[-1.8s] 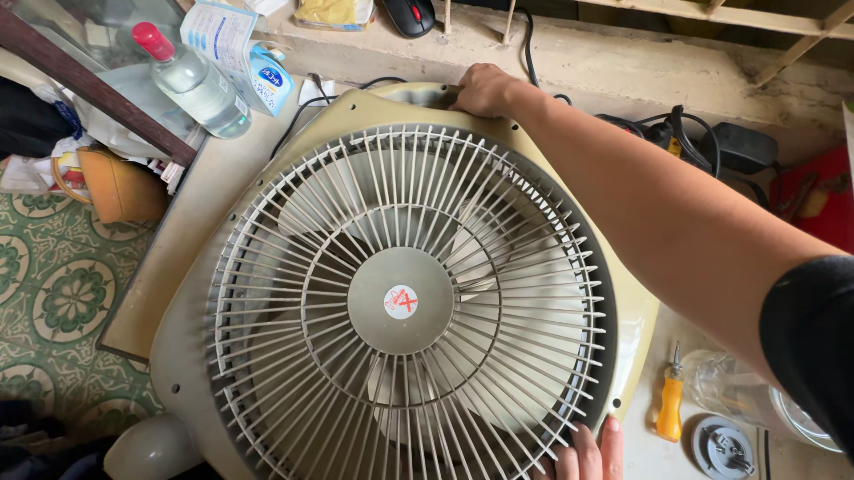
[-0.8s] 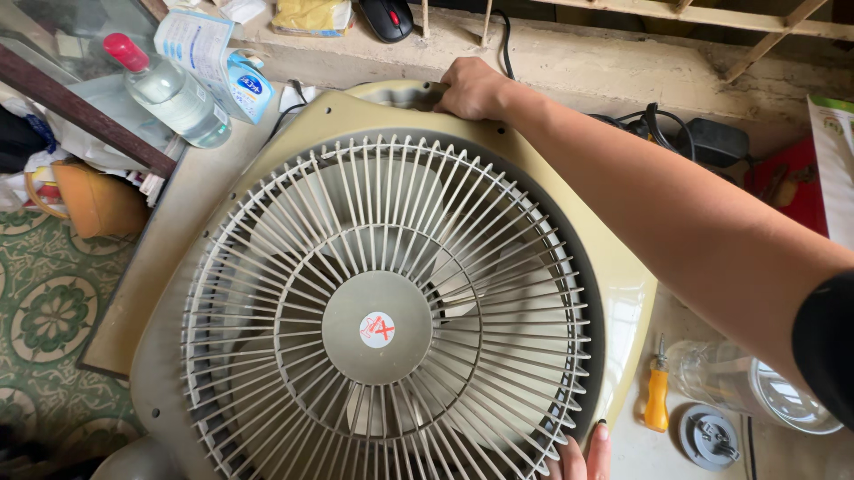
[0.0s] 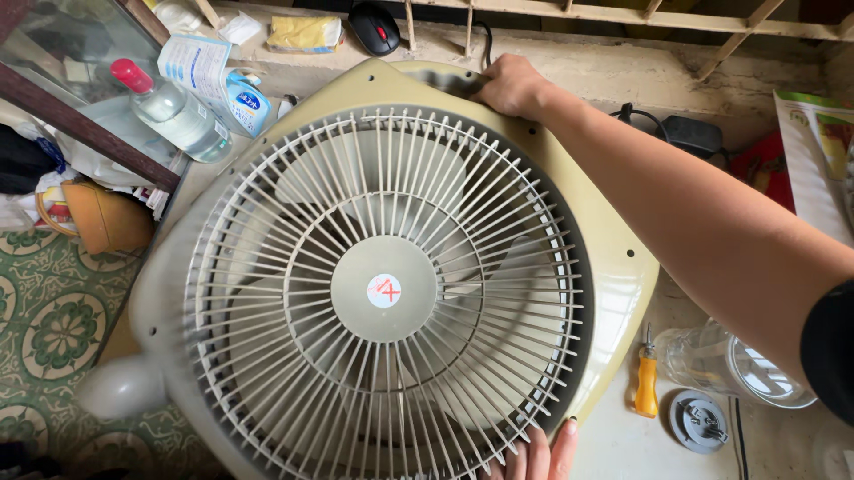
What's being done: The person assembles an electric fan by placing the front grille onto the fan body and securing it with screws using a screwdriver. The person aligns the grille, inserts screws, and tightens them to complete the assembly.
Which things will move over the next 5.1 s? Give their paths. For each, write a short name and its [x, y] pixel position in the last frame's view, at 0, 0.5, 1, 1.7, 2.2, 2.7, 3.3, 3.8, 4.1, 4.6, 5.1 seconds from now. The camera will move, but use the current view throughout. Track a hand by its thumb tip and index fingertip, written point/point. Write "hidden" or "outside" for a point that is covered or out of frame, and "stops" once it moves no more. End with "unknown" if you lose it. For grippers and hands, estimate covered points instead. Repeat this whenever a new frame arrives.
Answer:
beige and gray electric fan with round grille: [384, 293] [389, 283] [386, 275] [390, 281] [388, 275] [386, 280] [386, 284] [388, 288] [386, 292] [379, 302] [371, 314]
left hand: [558, 436]/[567, 423] [543, 452]/[558, 437] [520, 467]/[541, 440] outside/[520, 469] outside/[501, 472] outside outside outside outside outside/[503, 479] outside
right hand: [472, 100]/[479, 88] [500, 101]/[505, 94] [515, 96]/[523, 86] [536, 119]/[542, 109] [545, 118]/[550, 112] [549, 124]/[555, 115] [546, 137]/[557, 115] [547, 139]/[558, 116] [563, 140]/[567, 121] [576, 147]/[594, 131] [594, 282]/[600, 262]

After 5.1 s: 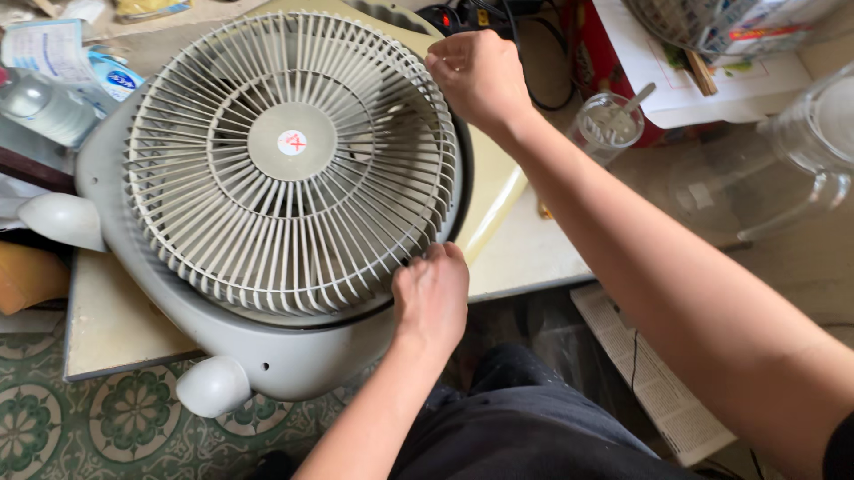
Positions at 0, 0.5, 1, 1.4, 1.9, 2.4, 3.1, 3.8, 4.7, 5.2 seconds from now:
orange-handled screwdriver: [543, 209] [543, 209] [543, 209] [543, 209] [543, 209] [543, 209] [543, 209] [553, 182] [569, 208] [590, 220]
left hand: [438, 288]/[439, 257] [463, 260]/[465, 238] [519, 255]/[506, 217] [563, 278]/[538, 233] [549, 275]/[515, 234] [563, 267]/[529, 228] [573, 240]/[540, 208] [577, 223]/[545, 195] [589, 208]/[563, 190] [607, 214]/[582, 204]
right hand: [431, 61]/[434, 53] [498, 164]/[499, 144] [561, 224]/[558, 209] [563, 234]/[561, 220] [547, 237]/[556, 239] [569, 223]/[576, 215] [552, 208]/[566, 205] [552, 203]/[562, 193] [577, 230]/[590, 187] [580, 235]/[599, 212]

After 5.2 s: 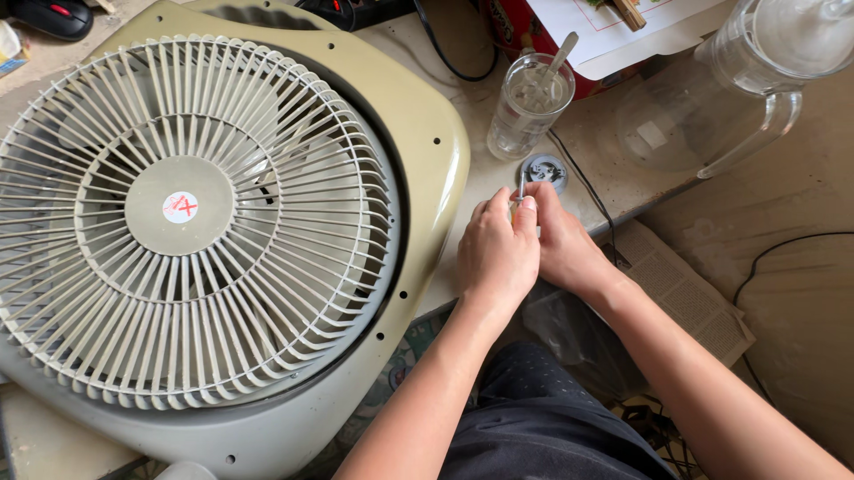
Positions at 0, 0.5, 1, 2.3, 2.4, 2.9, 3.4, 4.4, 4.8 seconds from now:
orange-handled screwdriver: [520, 200] [567, 205] [571, 179] [559, 170] [561, 171] [578, 177] [557, 190] [452, 210] [420, 213]
small metal screw: hidden hidden hidden hidden hidden hidden [513, 185] [403, 210] hidden
left hand: [527, 200]/[504, 191] [532, 201]/[513, 198] [533, 196]/[518, 196] [532, 191]/[527, 195] [532, 191]/[526, 195] [536, 196]/[526, 193] [517, 188]/[504, 176] [396, 210]/[413, 214] [348, 220]/[360, 218]
right hand: [508, 225]/[523, 195] [552, 188]/[560, 189] [548, 175]/[555, 170] [546, 174]/[552, 171] [546, 173]/[553, 169] [555, 171]/[563, 172] [523, 183]/[524, 189] [406, 211]/[414, 219] [374, 217]/[376, 217]

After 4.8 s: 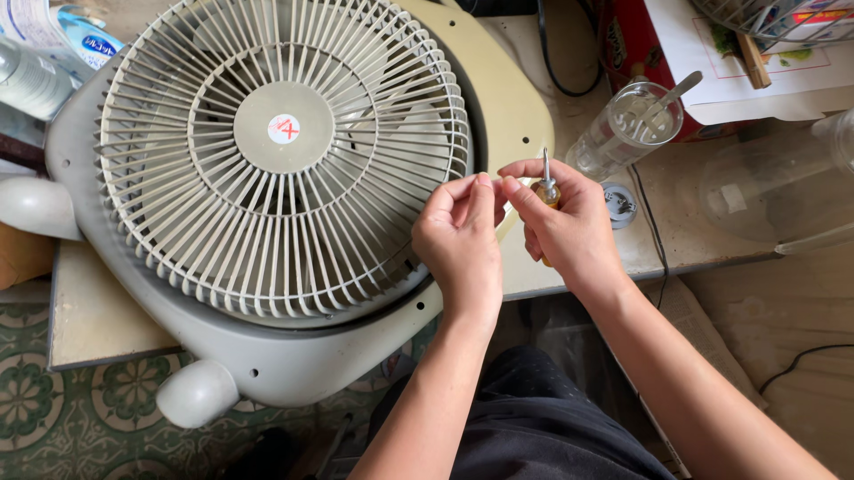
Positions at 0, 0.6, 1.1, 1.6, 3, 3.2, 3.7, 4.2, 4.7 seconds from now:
orange-handled screwdriver: [547, 192] [519, 206] [503, 222] [498, 227] [506, 192] [506, 191] [502, 193] [503, 195] [509, 196]
left hand: [483, 177]/[491, 179] [440, 180]/[447, 180] [411, 172]/[418, 170] [424, 193]/[428, 188] [476, 252]/[469, 263] [475, 250]/[469, 260] [475, 239]/[466, 249] [478, 241]/[470, 253] [478, 236]/[472, 245]
right hand: [508, 182]/[503, 184] [485, 203]/[484, 190] [472, 224]/[473, 200] [481, 237]/[475, 199] [483, 203]/[470, 163] [479, 201]/[470, 162] [470, 192]/[465, 190] [481, 210]/[464, 192] [486, 208]/[471, 190]

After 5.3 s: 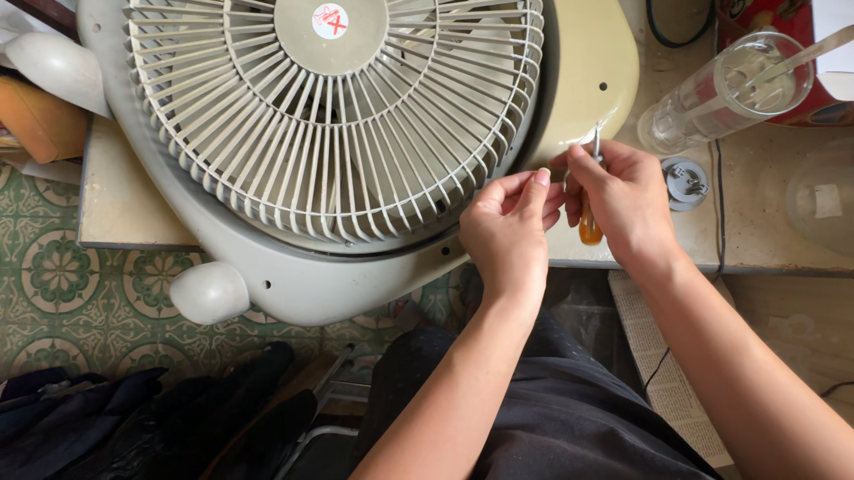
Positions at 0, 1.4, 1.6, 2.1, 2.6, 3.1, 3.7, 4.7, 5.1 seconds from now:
orange-handled screwdriver: [592, 193] [595, 161] [592, 151] [582, 138] [556, 127] [563, 131] [558, 140] [554, 130] [553, 128]
small metal screw: hidden [537, 165] [533, 148] [527, 144] [515, 152] stops
left hand: [542, 173]/[545, 176] [534, 174]/[546, 170] [529, 175]/[545, 172] [525, 178]/[537, 168] [528, 189]/[521, 161] [551, 200]/[529, 149] [560, 213]/[536, 144] [562, 212]/[538, 145] [565, 210]/[526, 147]
right hand: [571, 149]/[555, 169] [550, 162]/[555, 161] [546, 149]/[550, 152] [539, 143]/[544, 141] [526, 148]/[534, 144] [529, 148]/[535, 143] [539, 151]/[535, 145] [532, 153]/[535, 147] [531, 152]/[538, 146]

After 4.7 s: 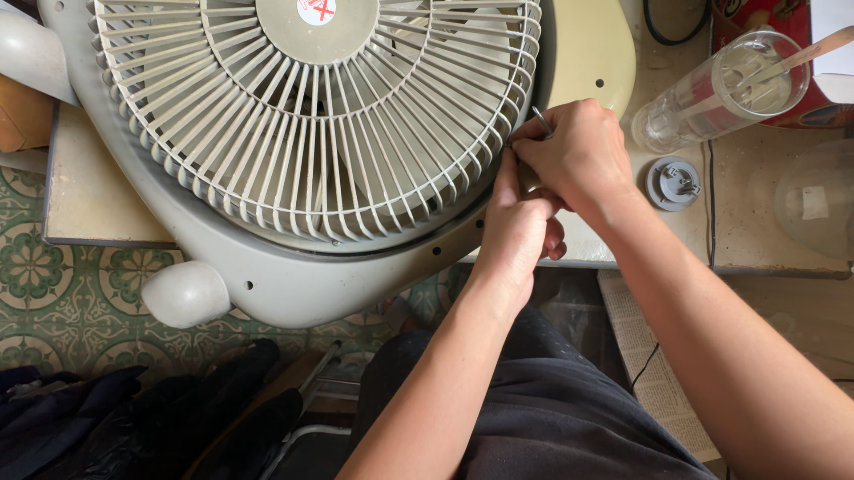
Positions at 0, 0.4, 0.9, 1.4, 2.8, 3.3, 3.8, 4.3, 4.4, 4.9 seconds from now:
orange-handled screwdriver: [543, 121] [542, 119] [535, 119] [537, 119] [577, 151] [568, 148] [561, 147] [558, 148] [557, 147] [553, 140]
left hand: [550, 207]/[527, 136] [553, 205]/[515, 138] [551, 206]/[510, 137] [552, 211]/[507, 139] [551, 204]/[549, 128] [526, 214]/[478, 132] [520, 216]/[471, 134] stops
right hand: [520, 145]/[524, 139] [519, 143]/[527, 137] [516, 144]/[523, 138] [518, 144]/[523, 139] [567, 164]/[576, 132] [558, 161]/[568, 134] [556, 160]/[561, 135] [551, 160]/[554, 136] [552, 160]/[554, 136] [551, 153]/[548, 130]

